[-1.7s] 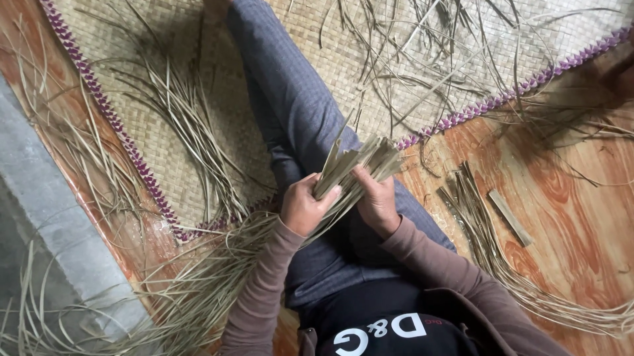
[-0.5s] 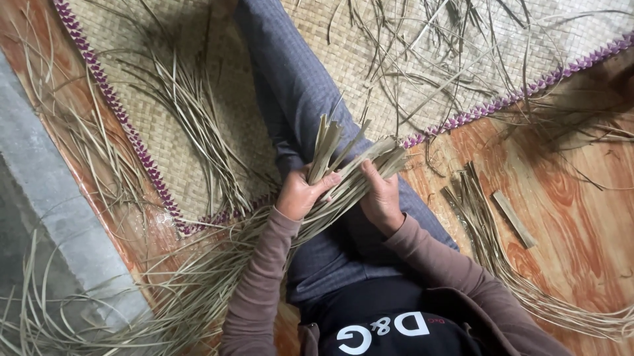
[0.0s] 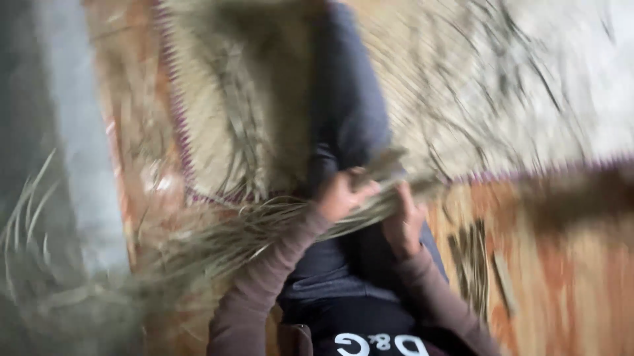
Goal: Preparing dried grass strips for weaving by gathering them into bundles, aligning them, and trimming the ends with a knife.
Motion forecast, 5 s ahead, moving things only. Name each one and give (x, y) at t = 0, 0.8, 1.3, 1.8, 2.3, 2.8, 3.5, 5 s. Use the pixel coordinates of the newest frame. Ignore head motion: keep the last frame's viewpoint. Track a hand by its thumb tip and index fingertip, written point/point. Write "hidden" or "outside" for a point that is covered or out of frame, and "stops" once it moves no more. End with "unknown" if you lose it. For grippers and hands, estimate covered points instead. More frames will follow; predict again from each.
long bundle of dried grass strips: (260, 227) (265, 236) (278, 229) (270, 230) (275, 229) (275, 230) (275, 231) (270, 239)
left hand: (380, 190)/(369, 180) (388, 180)/(382, 171) (386, 185)/(374, 183) (392, 188)/(378, 184) (384, 192)/(375, 189) (383, 188)/(374, 185) (403, 194)/(386, 186) (379, 199)/(373, 216)
right hand: (392, 192)/(395, 183) (396, 182)/(401, 181) (405, 177)/(401, 175) (402, 179)/(403, 179) (401, 185)/(408, 180) (400, 184)/(402, 181) (402, 184)/(402, 181) (400, 184)/(405, 186)

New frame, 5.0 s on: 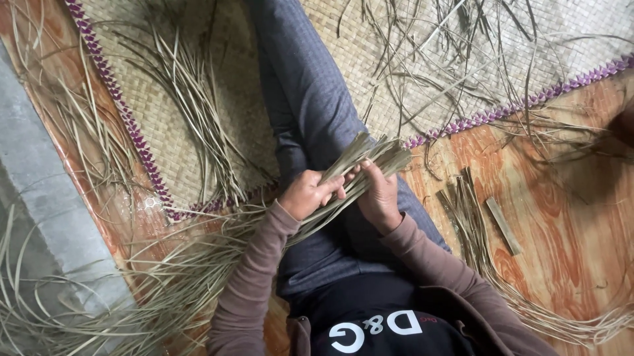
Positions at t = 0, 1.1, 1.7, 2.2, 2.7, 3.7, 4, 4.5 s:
left hand: (343, 180)/(340, 198) (350, 169)/(336, 159) (351, 173)/(345, 175) (349, 165)/(345, 161) (356, 177)/(351, 176) (350, 175)/(341, 168) (363, 182)/(349, 181) (363, 175)/(350, 170)

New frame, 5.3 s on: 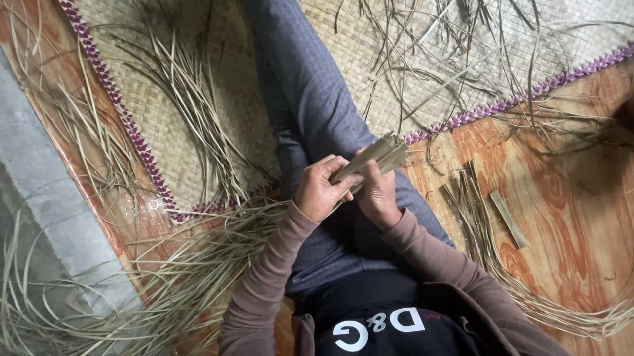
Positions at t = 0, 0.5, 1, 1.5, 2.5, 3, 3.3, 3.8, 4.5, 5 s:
long bundle of dried grass strips: (240, 239) (236, 238) (238, 240) (239, 240) (248, 233) (250, 228) (248, 229) (244, 232) (251, 226) (240, 227)
left hand: (362, 177)/(356, 176) (345, 167)/(348, 163) (349, 167)/(345, 168) (343, 171)/(338, 162) (349, 179)/(348, 166) (345, 165)/(358, 153) (357, 176)/(354, 171) (353, 170)/(349, 189) (341, 167)/(345, 141) (361, 195)/(341, 134)
right hand: (367, 157)/(361, 153) (365, 157)/(367, 156) (367, 159)/(371, 158) (365, 159)/(372, 156) (373, 159)/(361, 156) (364, 153)/(361, 155) (368, 158)/(363, 157) (366, 157)/(363, 156) (382, 157)/(360, 152) (365, 160)/(357, 165)

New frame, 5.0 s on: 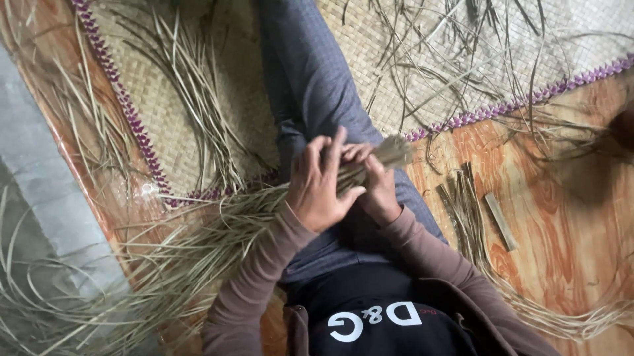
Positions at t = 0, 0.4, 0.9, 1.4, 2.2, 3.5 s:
long bundle of dried grass strips: (238, 222) (212, 228) (207, 233) (209, 243) (135, 240) (189, 254)
left hand: (361, 194)/(344, 132) (358, 198)/(344, 154) (359, 187)/(351, 177) (368, 185)/(360, 172) (56, 311)/(41, 308) (286, 174)/(267, 171)
right hand: (367, 159)/(358, 163) (341, 169)/(336, 163) (404, 177)/(376, 106) (353, 166)/(324, 138) (333, 130)/(324, 128) (271, 124)/(268, 124)

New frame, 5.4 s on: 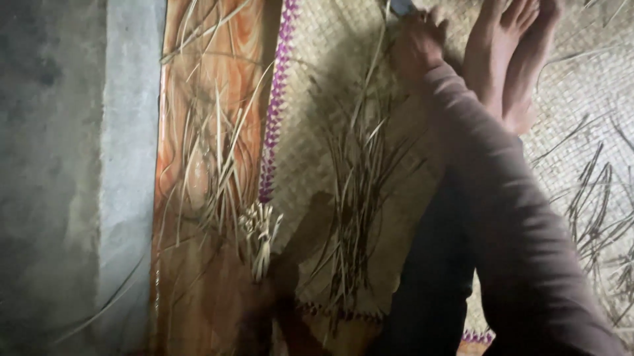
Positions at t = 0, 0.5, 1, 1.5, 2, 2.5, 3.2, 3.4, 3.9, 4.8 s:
long bundle of dried grass strips: (260, 242) (267, 239) (250, 218) (212, 209) outside outside outside outside outside outside
knife with yellow-green handle: (400, 8) outside (469, 103) outside outside outside outside outside outside outside
left hand: (280, 275)/(273, 261) (277, 265)/(261, 255) (263, 237)/(245, 233) (233, 252)/(208, 253) outside outside outside outside outside outside
right hand: (431, 25)/(424, 18) outside unknown

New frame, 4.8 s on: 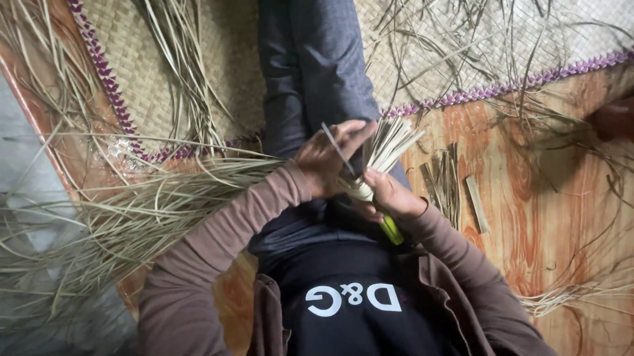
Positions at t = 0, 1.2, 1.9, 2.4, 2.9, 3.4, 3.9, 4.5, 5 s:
long bundle of dried grass strips: (198, 190) (191, 192) (283, 204) (331, 219) (356, 222) (366, 229) (377, 232) (385, 233) (391, 238)
knife with yellow-green handle: (356, 176) (357, 160) (363, 124) (410, 109) (422, 115) (441, 123) (449, 129) (455, 134) (460, 139)
left hand: (359, 182)/(376, 124) (353, 162)/(346, 152) (353, 148)/(337, 144) (411, 152)/(400, 152) (430, 145)/(415, 156) (441, 158)/(430, 164) (455, 164)/(439, 174) (453, 174)/(438, 186) (457, 182)/(442, 195)
right hand: (369, 167)/(348, 187) (367, 196)/(365, 176) (370, 140)/(380, 110) (419, 115)/(431, 108) (434, 120)/(436, 116) (453, 123)/(456, 123) (461, 124)/(466, 127) (468, 126)/(468, 129) (473, 128)/(473, 139)

